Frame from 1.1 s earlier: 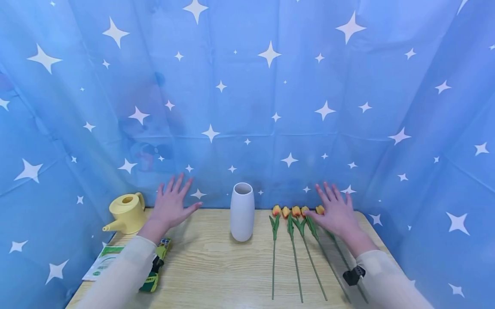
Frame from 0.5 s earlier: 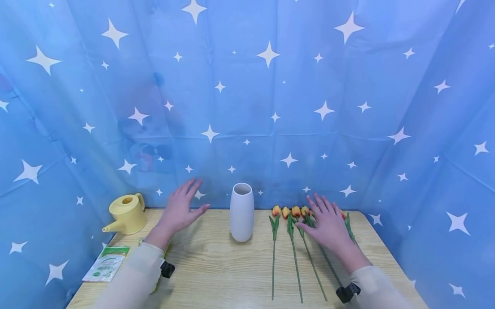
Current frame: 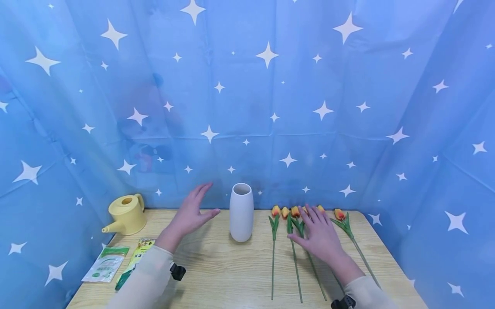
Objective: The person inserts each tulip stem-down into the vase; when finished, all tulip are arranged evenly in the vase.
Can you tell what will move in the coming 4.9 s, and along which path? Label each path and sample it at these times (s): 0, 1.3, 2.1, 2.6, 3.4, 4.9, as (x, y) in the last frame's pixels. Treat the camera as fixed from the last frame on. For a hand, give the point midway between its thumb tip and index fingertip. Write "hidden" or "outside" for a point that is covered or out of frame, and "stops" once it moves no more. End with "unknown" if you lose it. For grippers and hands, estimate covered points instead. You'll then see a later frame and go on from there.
yellow-orange tulip: (275, 233) (275, 233) (275, 233) (275, 234) (277, 228) (322, 170)
left hand: (222, 196) (242, 194) (248, 192) stops
right hand: (300, 221) (282, 237) (280, 239) (281, 241) (280, 240) (310, 175)

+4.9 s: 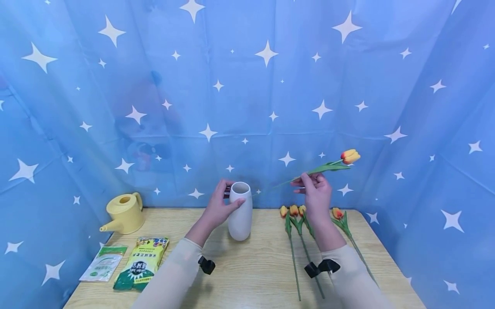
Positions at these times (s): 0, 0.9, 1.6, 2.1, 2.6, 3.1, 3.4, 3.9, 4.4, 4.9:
yellow-orange tulip: (321, 169) (311, 156) (289, 154) (267, 158) (253, 166) (245, 173) (243, 175) (242, 175) (237, 187) (238, 187)
right hand: (308, 174) (297, 161) (280, 163) (262, 170) (252, 177) (248, 181) (248, 183) (248, 184) (245, 182) (262, 186)

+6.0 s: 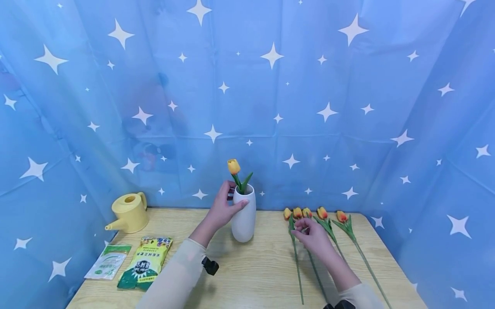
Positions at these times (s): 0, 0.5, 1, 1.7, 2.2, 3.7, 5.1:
yellow-orange tulip: (292, 234) (292, 234) (292, 234) (292, 236) (290, 230) (303, 206) (320, 158)
right hand: (300, 229) (302, 237) (300, 240) (300, 245) (297, 242) (300, 212) (309, 164)

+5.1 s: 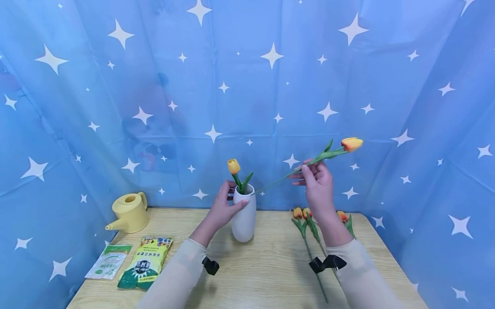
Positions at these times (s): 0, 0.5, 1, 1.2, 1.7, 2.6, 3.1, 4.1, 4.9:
yellow-orange tulip: (320, 158) (307, 152) (284, 153) (279, 153) (266, 161) (253, 173) (246, 183) (246, 189) (246, 189)
right hand: (309, 164) (299, 157) (281, 159) (277, 161) (264, 170) (255, 183) (253, 184) (276, 187) (309, 221)

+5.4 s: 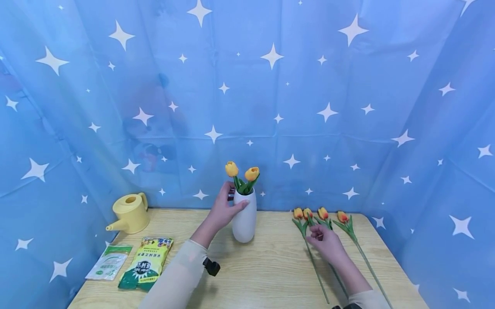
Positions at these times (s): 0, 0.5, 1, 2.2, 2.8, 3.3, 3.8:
yellow-orange tulip: (304, 233) (304, 233) (303, 234) (300, 231) (314, 226) (323, 218) (335, 202)
right hand: (314, 234) (312, 241) (315, 246) (304, 247) (306, 232) (312, 221) (323, 203)

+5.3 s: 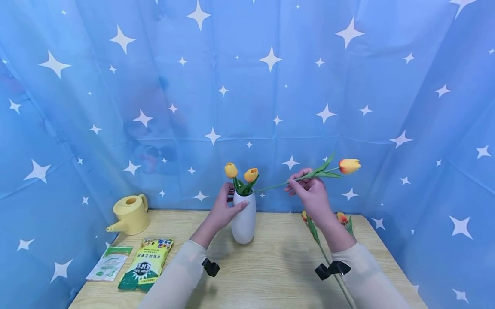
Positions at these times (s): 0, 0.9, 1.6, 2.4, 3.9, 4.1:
yellow-orange tulip: (312, 174) (293, 160) (279, 162) (265, 176) (253, 186) (252, 187)
right hand: (299, 180) (282, 171) (273, 173) (259, 188) stops

